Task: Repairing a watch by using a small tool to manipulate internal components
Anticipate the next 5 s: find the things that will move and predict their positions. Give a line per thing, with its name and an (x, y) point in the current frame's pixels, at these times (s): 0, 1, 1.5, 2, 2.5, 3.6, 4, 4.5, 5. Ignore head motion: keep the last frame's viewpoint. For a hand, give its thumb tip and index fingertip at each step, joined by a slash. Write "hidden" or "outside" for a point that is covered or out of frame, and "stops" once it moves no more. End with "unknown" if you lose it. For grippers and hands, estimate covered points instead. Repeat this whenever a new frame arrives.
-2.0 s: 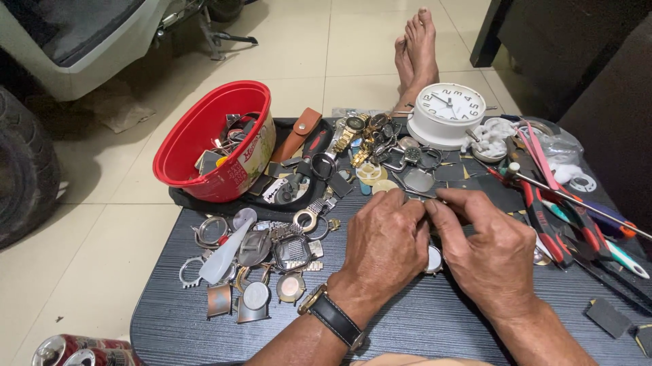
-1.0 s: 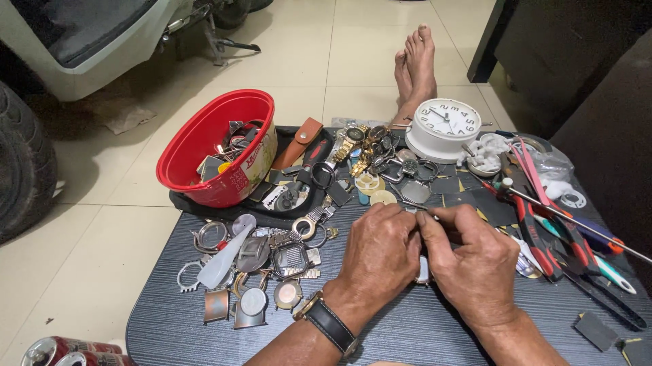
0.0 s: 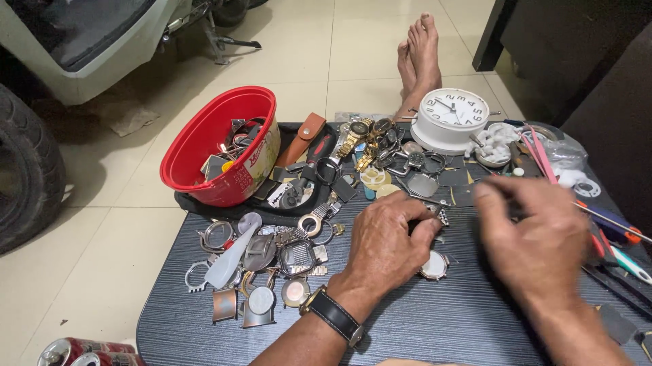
small watchmaker's hammer: (581, 206) (522, 178) (471, 192) (478, 180) (470, 188) (480, 193) (453, 211) (460, 203) (480, 195)
left hand: (431, 224)/(429, 230) (433, 225)/(429, 229) (434, 226)/(430, 228) (432, 224)/(429, 227) (434, 225)/(430, 228) (436, 222)/(432, 221) (432, 216)/(428, 217) (427, 220)/(422, 221) (429, 224)/(428, 221)
right hand: (487, 191)/(492, 185) (524, 186)/(540, 185) (484, 215)/(486, 204) (498, 203)/(496, 189) (489, 209)/(489, 197) (476, 208)/(482, 207) (442, 224)/(441, 229) (448, 218)/(440, 209) (455, 199)/(455, 196)

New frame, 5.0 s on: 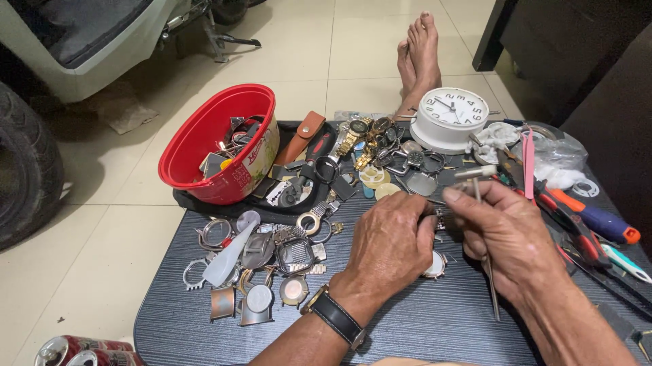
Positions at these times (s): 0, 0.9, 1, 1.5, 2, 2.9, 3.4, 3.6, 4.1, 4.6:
small watchmaker's hammer: (478, 193) (479, 202) (482, 203) (484, 198) (484, 197) (426, 250) (449, 216) (451, 215) (459, 208) (487, 197)
round silver watch case: (434, 264) (434, 264) (434, 264) (434, 264) (434, 264) (413, 252) (424, 248) stops
silver metal link watch band: (438, 218) (435, 217) (432, 218) (430, 217) (409, 189) (371, 189) (389, 197) (381, 201) (379, 181) (371, 194)
left hand: (427, 223)/(426, 220) (422, 216)/(424, 202) (411, 212)/(418, 196) (426, 232)/(418, 188) (415, 201)/(397, 170) (375, 197)/(374, 175) (381, 204)/(389, 175) (394, 205)/(379, 175) (367, 189)/(375, 167) (440, 265)/(412, 235)
right hand: (453, 197)/(452, 195) (455, 206)/(448, 207) (457, 205)/(452, 207) (463, 199)/(456, 204) (464, 193)/(458, 203) (411, 271)/(418, 272) (431, 223)/(432, 245) (433, 220)/(436, 245) (448, 216)/(438, 228) (479, 201)/(468, 216)

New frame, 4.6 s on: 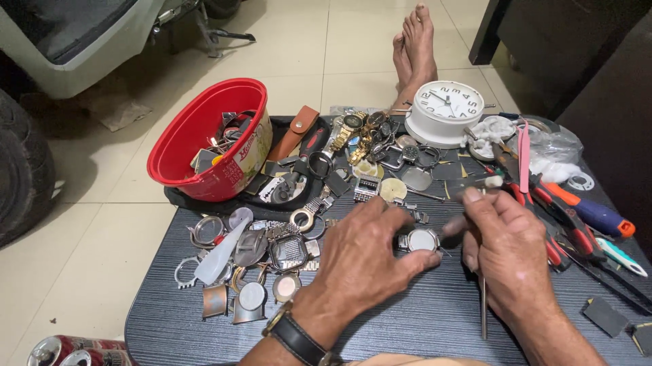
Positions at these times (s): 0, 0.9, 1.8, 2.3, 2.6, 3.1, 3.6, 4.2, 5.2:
small watchmaker's hammer: (483, 191) (461, 195) (451, 205) (454, 199) (452, 196) (449, 191) (448, 193) stops
round silver watch case: (421, 242) (412, 206) (410, 249) (413, 249) hidden hidden hidden hidden (402, 217)
left hand: (435, 260)/(407, 230) (413, 218)/(412, 204) (400, 221)/(411, 189) (402, 224)/(408, 191) (402, 226)/(405, 171) (408, 222)/(402, 155) (402, 202)/(403, 152) (419, 203)/(398, 224) (400, 231)/(407, 202)
right hand: (475, 195)/(464, 210) (451, 202)/(441, 211) (429, 216)/(434, 215) (447, 213)/(455, 201) (447, 212)/(453, 209) (455, 213)/(457, 201) (436, 226)/(428, 220) (423, 227)/(420, 234) (462, 203)/(450, 184)

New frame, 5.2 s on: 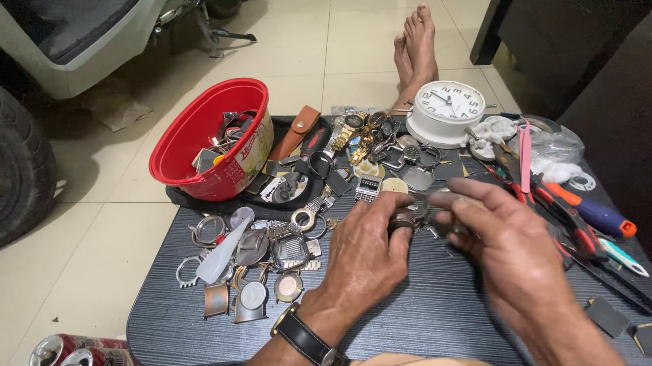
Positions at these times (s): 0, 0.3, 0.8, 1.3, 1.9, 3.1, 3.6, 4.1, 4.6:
small watchmaker's hammer: (444, 197) (441, 208) (434, 212) (443, 192) (460, 188) (448, 177) (432, 192) (432, 192) (427, 197)
round silver watch case: (402, 219) (399, 222) (397, 216) (379, 213) (356, 211) (393, 210) (392, 208) (392, 209) (400, 210)
silver metal link watch band: (368, 188) (368, 188) (368, 188) (368, 188) (373, 190) (422, 225) (423, 222) (423, 224) (415, 215)
pale yellow watch dial: (394, 187) (394, 187) (394, 187) (394, 187) (391, 190) (416, 195) stops
left hand: (400, 232)/(407, 203) (400, 236)/(404, 214) (399, 229)/(398, 216) (388, 217)/(387, 209) (378, 208)/(372, 202) (404, 217)/(400, 203) (403, 217)/(398, 210) (402, 219)/(399, 211) (408, 218)/(407, 209)
right hand: (461, 204)/(450, 185) (447, 207)/(452, 196) (444, 203)/(448, 192) (418, 195)/(416, 187) (376, 208)/(382, 185) (443, 186)/(445, 162) (429, 198)/(435, 183) (426, 198)/(433, 187) (418, 204)/(430, 198)

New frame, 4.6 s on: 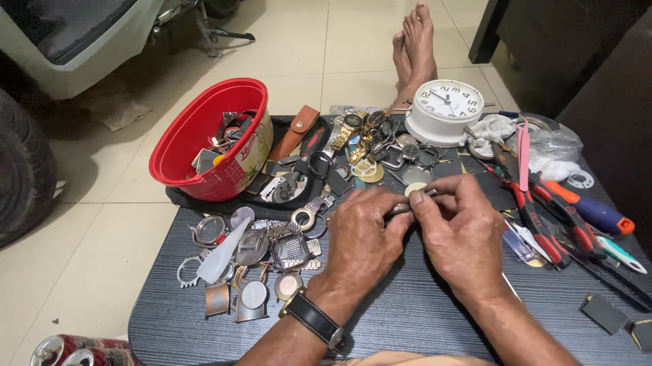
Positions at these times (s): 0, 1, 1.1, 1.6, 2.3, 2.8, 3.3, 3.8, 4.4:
small watchmaker's hammer: (428, 194) (441, 189) (431, 192) (453, 189) stops
round silver watch case: (400, 207) (407, 206) (406, 204) (397, 201) (386, 199) hidden hidden hidden hidden
silver metal link watch band: (416, 211) (424, 213) (426, 213) (414, 220) (407, 228) (398, 221) (387, 206) (385, 203) (381, 175)
left hand: (409, 216)/(408, 206) (409, 218)/(405, 208) (408, 217)/(404, 207) (406, 209)/(402, 200) (395, 204)/(391, 197) (411, 233)/(390, 200) (399, 209)/(384, 193) (405, 207)/(379, 183) (376, 181)/(378, 159)
right hand: (419, 201)/(431, 195) (428, 194)/(437, 188) (436, 190)/(441, 188) (425, 212)/(424, 201) (430, 207)/(432, 207) stops

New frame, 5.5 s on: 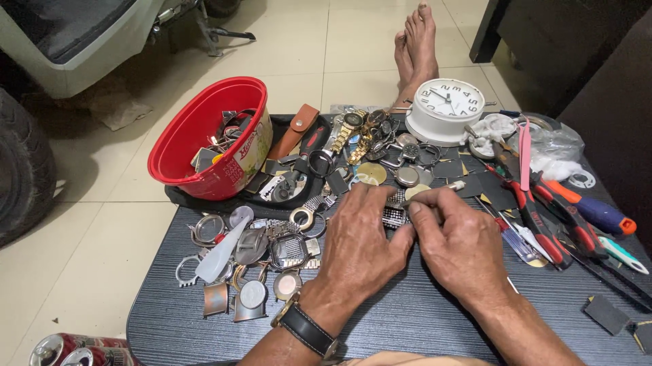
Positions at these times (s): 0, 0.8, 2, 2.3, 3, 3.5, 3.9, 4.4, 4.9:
small watchmaker's hammer: (453, 187) (440, 186) (438, 188) (438, 190) (442, 189) (445, 189) (446, 190) (447, 190) (426, 195)
silver metal link watch band: (395, 210) (399, 200) (399, 195) (398, 195) (400, 196) (403, 198) (401, 199) (403, 202) (401, 198)
left hand: (404, 227)/(393, 196) (396, 216)/(400, 214) stops
right hand: (418, 211)/(418, 209) (437, 199)/(456, 166) (425, 197)/(435, 192) (424, 197)/(435, 198) (429, 196)/(437, 197) (433, 196)/(438, 193) (431, 195)/(439, 195) (436, 195)/(443, 191) (414, 211)/(426, 196)

